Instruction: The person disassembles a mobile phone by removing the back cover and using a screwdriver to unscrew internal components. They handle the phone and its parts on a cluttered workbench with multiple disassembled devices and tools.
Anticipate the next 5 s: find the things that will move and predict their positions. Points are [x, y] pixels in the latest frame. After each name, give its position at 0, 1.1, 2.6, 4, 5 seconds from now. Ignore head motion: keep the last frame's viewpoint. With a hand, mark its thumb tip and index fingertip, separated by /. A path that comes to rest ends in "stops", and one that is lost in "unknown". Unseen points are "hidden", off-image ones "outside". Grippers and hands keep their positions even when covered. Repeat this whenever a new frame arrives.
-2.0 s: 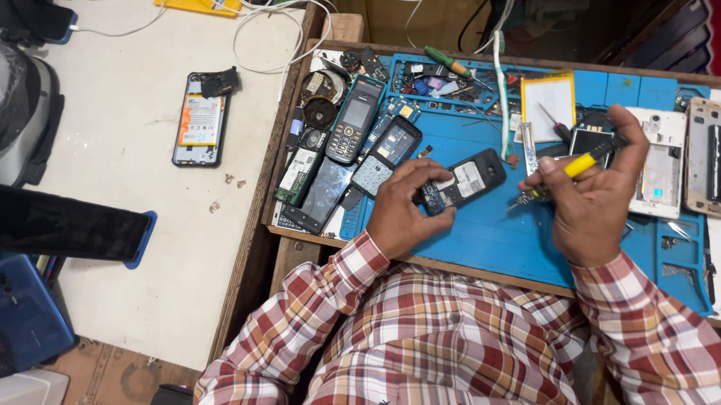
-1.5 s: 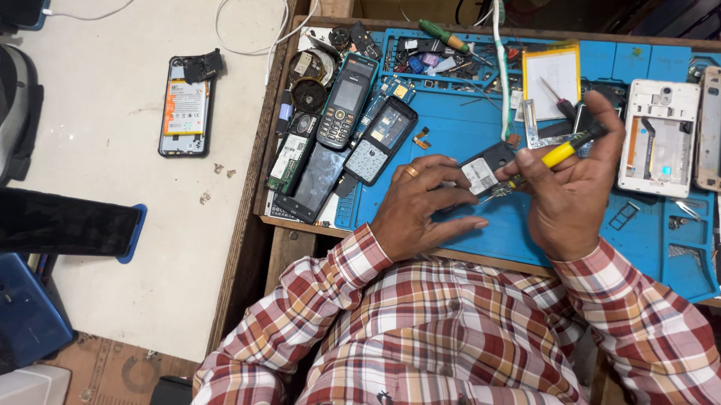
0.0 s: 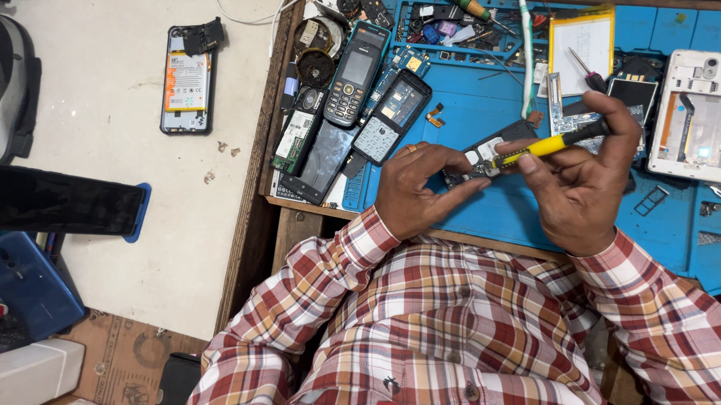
yellow and black screwdriver: [542, 149] [553, 147] [567, 159] [549, 188] [566, 124]
left hand: [484, 188]/[466, 171] [463, 158]/[458, 156] [457, 150]/[465, 170] [458, 150]/[471, 166] [480, 184]/[470, 153]
right hand: [530, 157]/[588, 102] [539, 152]/[600, 110] [548, 165]/[628, 128] [526, 190]/[595, 182] [546, 135]/[621, 88]

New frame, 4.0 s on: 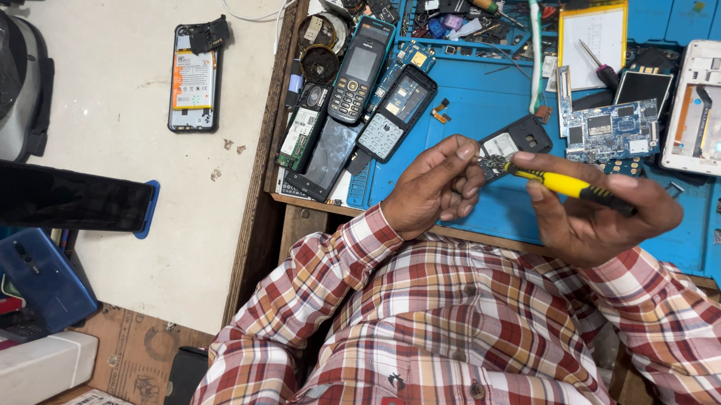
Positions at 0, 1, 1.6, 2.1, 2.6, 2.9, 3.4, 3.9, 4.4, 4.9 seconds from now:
yellow and black screwdriver: [558, 183] [577, 117] [564, 130] [557, 125] [542, 128] [536, 132] [527, 135] [538, 132] [571, 130] [562, 137]
left hand: [463, 145]/[477, 161] [486, 179]/[476, 147] [480, 176]/[476, 166] [489, 196]/[469, 135] [482, 197]/[470, 141] [485, 193]/[475, 139] [484, 195]/[479, 150] [485, 194]/[486, 152] [488, 184]/[472, 157] [481, 173]/[475, 160]
right hand: [534, 185]/[606, 176] [555, 128]/[635, 78] [541, 136]/[614, 91] [537, 131]/[602, 90] [525, 132]/[577, 94] [521, 137]/[573, 100] [512, 142]/[555, 107] [523, 136]/[577, 101] [545, 140]/[630, 92] [538, 148]/[618, 102]

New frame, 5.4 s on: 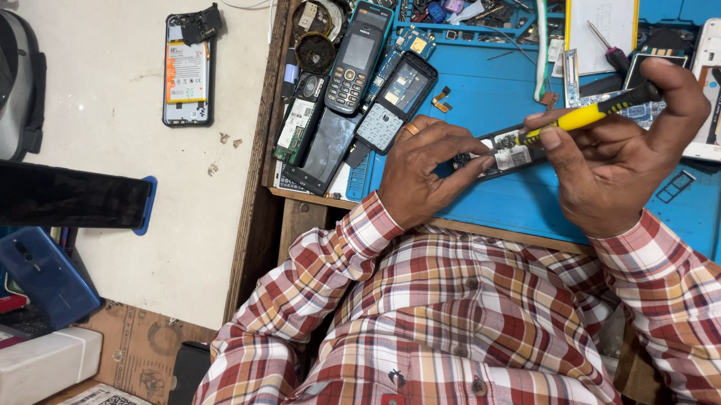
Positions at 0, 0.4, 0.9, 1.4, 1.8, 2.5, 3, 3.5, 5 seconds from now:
yellow and black screwdriver: [575, 119] [571, 127] [568, 135] [569, 135] [565, 141] [573, 118] [553, 118] [545, 125] [534, 121]
left hand: [489, 165]/[483, 151] [486, 167]/[474, 157] [483, 166]/[471, 159] [482, 166]/[472, 160] [481, 167]/[472, 160] [488, 172]/[474, 138] [497, 199]/[473, 143] stops
right hand: [549, 131]/[639, 80] [543, 138]/[632, 86] [542, 143]/[635, 96] [540, 144]/[632, 91] [537, 151]/[627, 105] [548, 124]/[625, 86] [528, 123]/[589, 84] [522, 130]/[584, 89] [511, 129]/[557, 90]

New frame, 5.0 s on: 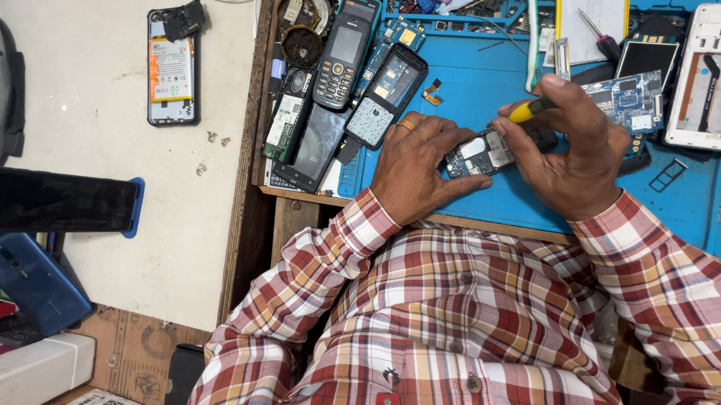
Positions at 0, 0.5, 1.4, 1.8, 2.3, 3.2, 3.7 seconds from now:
yellow and black screwdriver: [520, 113] [512, 108] [488, 35] [488, 35] [511, 16] [512, 104] [513, 107]
right hand: [502, 121]/[547, 80] [488, 127]/[527, 74] [487, 124]/[493, 116] [529, 77]/[538, 51] [512, 39]/[524, 14] [521, 113]/[582, 63] [518, 118]/[574, 69]

